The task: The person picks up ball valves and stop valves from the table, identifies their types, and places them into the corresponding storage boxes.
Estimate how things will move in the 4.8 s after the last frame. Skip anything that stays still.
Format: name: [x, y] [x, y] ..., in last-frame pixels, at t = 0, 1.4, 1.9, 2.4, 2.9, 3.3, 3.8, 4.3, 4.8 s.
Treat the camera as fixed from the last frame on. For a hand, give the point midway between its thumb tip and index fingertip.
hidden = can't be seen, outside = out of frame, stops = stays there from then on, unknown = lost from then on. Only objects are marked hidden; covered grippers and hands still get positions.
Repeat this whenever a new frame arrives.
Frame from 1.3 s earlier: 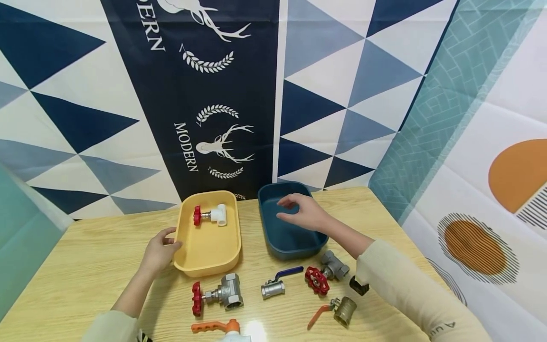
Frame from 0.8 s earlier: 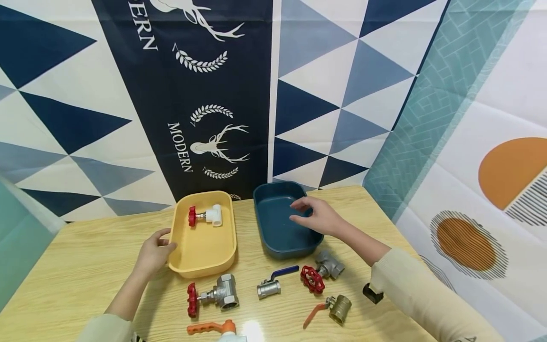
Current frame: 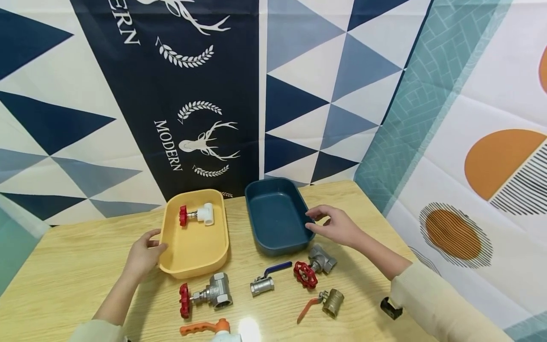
right hand: [316, 220] [326, 250] [322, 256] [319, 262] [318, 268] [320, 268] stops

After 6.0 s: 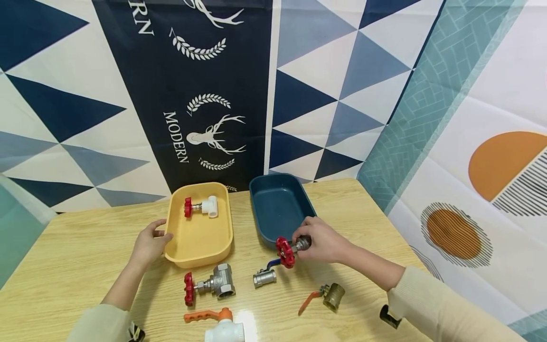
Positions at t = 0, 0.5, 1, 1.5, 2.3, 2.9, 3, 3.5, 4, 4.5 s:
gray metal angle valve with red handwheel: [297, 246] [287, 242] [278, 241] [270, 236] [261, 231] [253, 229] [251, 228] [244, 224] [234, 223] [226, 222]
right hand: [305, 251] [296, 245] [287, 243] [280, 239] [272, 234] [266, 231] [265, 230] [257, 227] [247, 226] [241, 225]

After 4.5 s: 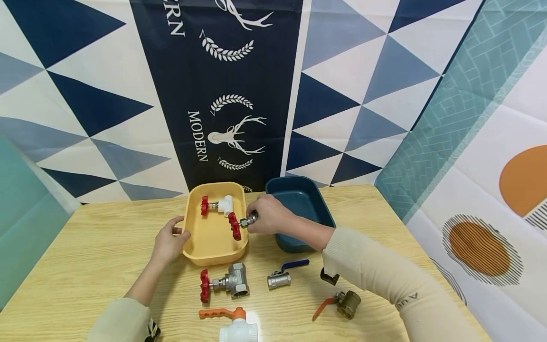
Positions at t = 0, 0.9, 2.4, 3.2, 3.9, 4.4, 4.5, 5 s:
gray metal angle valve with red handwheel: [244, 222] [231, 223] [214, 222] stops
right hand: [258, 226] [245, 225] [229, 226] stops

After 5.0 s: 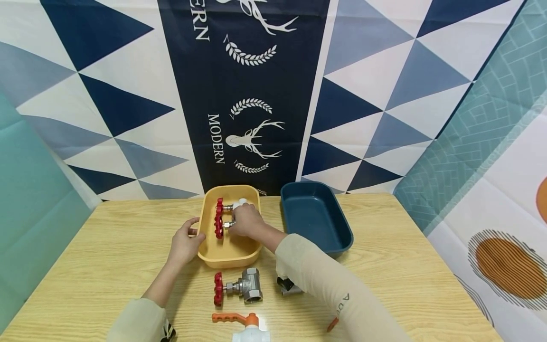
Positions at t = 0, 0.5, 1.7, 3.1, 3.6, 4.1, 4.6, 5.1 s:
right hand: [241, 230] [239, 231] [239, 228] [241, 229] [239, 224] [244, 220] [254, 225] [262, 233]

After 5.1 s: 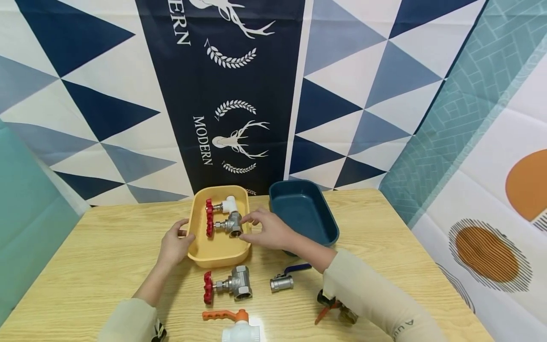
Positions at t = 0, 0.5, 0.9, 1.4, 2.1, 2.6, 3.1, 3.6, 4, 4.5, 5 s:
right hand: [249, 231] [254, 244] [256, 258] [253, 269] [245, 275] [241, 276] [237, 281] [233, 288] [230, 290] [231, 291] [235, 292]

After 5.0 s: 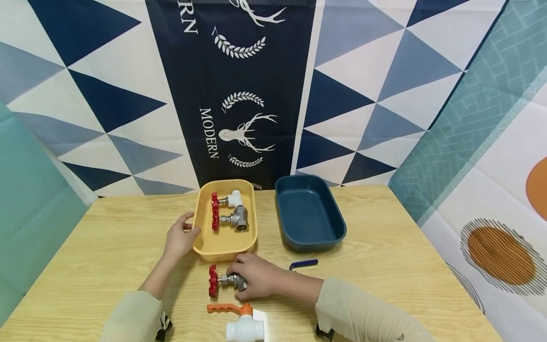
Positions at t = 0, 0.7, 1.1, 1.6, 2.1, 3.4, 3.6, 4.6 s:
large silver stop valve with red handwheel: [234, 279] [234, 281] [235, 282] [236, 282] [235, 281] [235, 280] [237, 279] [236, 266]
right hand: [240, 287] [241, 289] [241, 290] [241, 290] [242, 290] [241, 288] [243, 287] [242, 274]

